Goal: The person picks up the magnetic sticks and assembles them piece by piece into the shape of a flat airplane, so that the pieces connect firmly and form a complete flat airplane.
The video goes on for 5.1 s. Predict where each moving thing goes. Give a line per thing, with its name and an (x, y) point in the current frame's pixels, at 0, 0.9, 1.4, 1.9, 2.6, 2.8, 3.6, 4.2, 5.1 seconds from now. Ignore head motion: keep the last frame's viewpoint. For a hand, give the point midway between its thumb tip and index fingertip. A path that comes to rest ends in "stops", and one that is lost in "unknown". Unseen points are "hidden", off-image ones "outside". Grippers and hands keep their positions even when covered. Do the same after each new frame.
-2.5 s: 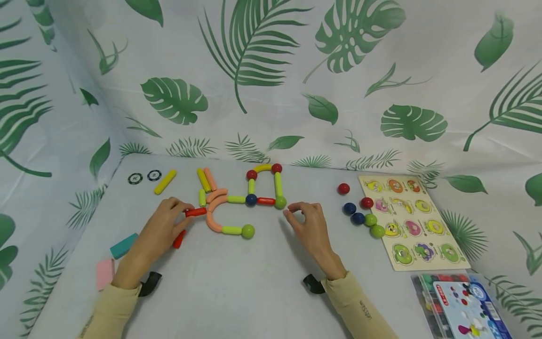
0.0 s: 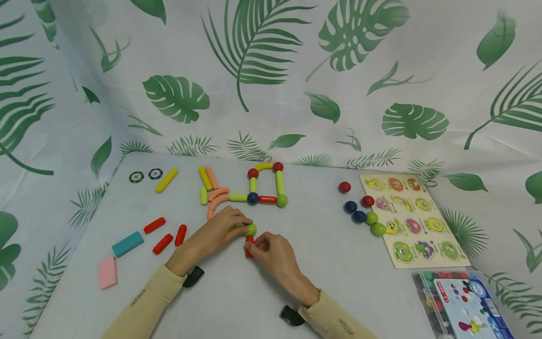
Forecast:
green magnetic ball: (379, 229) (379, 229) (378, 229) (379, 232) (282, 246) (256, 260) (248, 263) (249, 262) (252, 260)
left hand: (260, 228) (260, 229) (259, 230) (259, 229) (261, 227) (261, 228) (261, 227) (257, 225) (242, 214)
right hand: (260, 246) (329, 216) (391, 224) (386, 229) (290, 247) (265, 260) (259, 264) (259, 262) (265, 260)

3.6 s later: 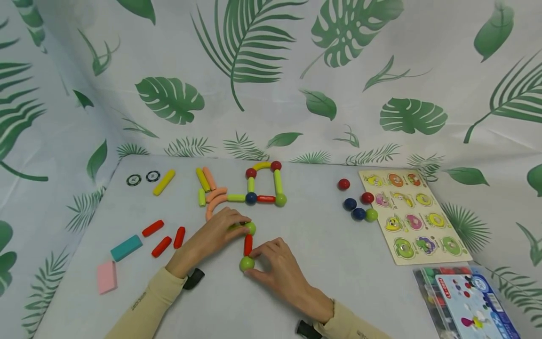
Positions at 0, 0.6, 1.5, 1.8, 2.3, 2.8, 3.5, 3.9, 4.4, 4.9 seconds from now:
curved peach magnetic stick: (216, 192) (216, 192) (216, 192) (218, 192) (216, 192) (230, 196) (277, 242) (276, 239) (277, 238) (280, 235)
left hand: (259, 227) (256, 225) (240, 215) (222, 196) (219, 196) (234, 201) (281, 241) (270, 231) (254, 229) (256, 235)
right hand: (257, 264) (258, 263) (264, 261) (267, 257) (271, 253) (277, 246) (302, 227) (292, 237) (285, 244) (292, 238)

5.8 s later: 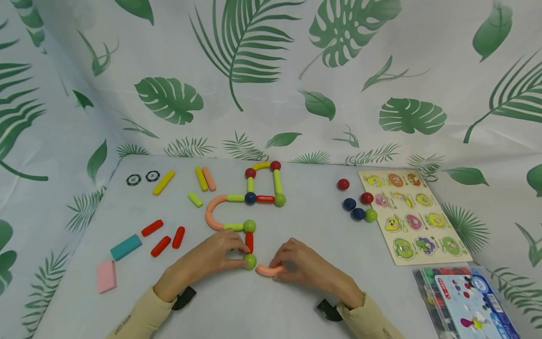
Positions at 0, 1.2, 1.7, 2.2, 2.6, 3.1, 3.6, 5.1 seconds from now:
green magnetic ball: (371, 215) (371, 215) (371, 215) (371, 215) (371, 217) (348, 233) (294, 251) (285, 260)
left hand: (258, 261) (259, 261) (261, 260) (266, 263) (274, 272) (274, 276) (274, 275) (181, 186)
right hand: (281, 273) (278, 273) (332, 216) (378, 213) (378, 215) (356, 233) (303, 252) (295, 258)

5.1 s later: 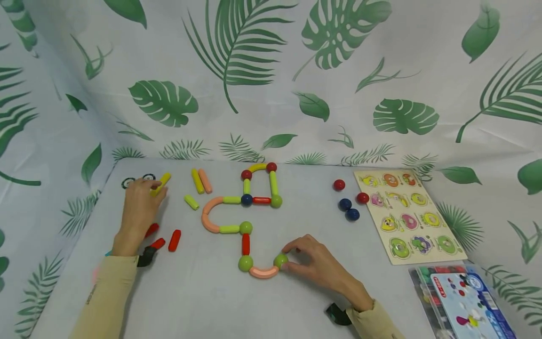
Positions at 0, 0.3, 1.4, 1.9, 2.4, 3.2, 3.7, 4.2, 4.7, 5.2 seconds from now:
long yellow magnetic stick: (161, 184) (161, 184) (261, 207) (276, 231) (275, 232) (280, 229) (279, 234) (278, 237) stops
left hand: (176, 188) (166, 191) (262, 213) (278, 232) (271, 232) (278, 249) (290, 264) stops
right hand: (292, 259) (294, 257) (307, 244) (310, 241) (302, 232) (288, 232) (289, 232) (288, 233) (291, 234) (352, 208)

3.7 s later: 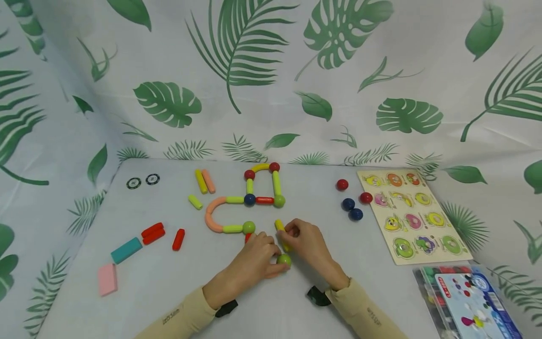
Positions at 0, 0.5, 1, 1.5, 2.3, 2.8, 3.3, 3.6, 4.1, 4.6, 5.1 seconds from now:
long yellow magnetic stick: (282, 234) (281, 237) (283, 239) (283, 240) (282, 239) (284, 240) (283, 241) (283, 243) stops
dark blue magnetic ball: (356, 214) (356, 214) (356, 214) (356, 213) (349, 215) (305, 213) (285, 217) stops
short red magnetic stick: (179, 239) (179, 239) (179, 239) (179, 239) (179, 239) (179, 239) (179, 239) (179, 239) (179, 239) (178, 238) (202, 225)
left hand: (293, 264) (291, 264) (292, 265) (291, 263) (295, 247) (296, 247) (297, 251) (297, 253) (244, 231) (189, 240) (214, 227)
right hand: (292, 232) (291, 233) (294, 233) (355, 208) (357, 213) (314, 211) (294, 214) (293, 217) stops

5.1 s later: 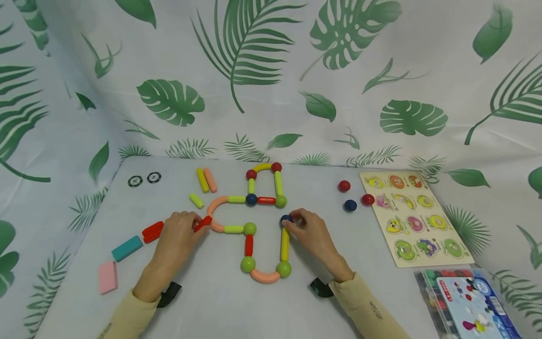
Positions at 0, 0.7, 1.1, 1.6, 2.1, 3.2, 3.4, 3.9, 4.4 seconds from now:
curved peach magnetic stick: (265, 278) (265, 278) (265, 278) (265, 278) (265, 278) (256, 285) stops
green magnetic ball: (284, 269) (284, 269) (284, 269) (284, 269) (284, 269) (277, 280) stops
long yellow magnetic stick: (285, 245) (285, 245) (285, 245) (285, 245) (285, 245) (279, 253) stops
dark blue magnetic ball: (285, 220) (285, 222) (284, 222) (283, 223) (281, 225) (279, 229) stops
short red magnetic stick: (203, 224) (266, 220) (271, 223) (267, 226) (266, 227) (264, 231) stops
left hand: (215, 227) (277, 221) (280, 225) (269, 230) (267, 230) (266, 234) (265, 233) (215, 185) (214, 191)
right hand: (295, 220) (294, 221) (292, 222) (291, 223) (289, 225) (288, 230) (288, 231) (288, 229) (292, 226)

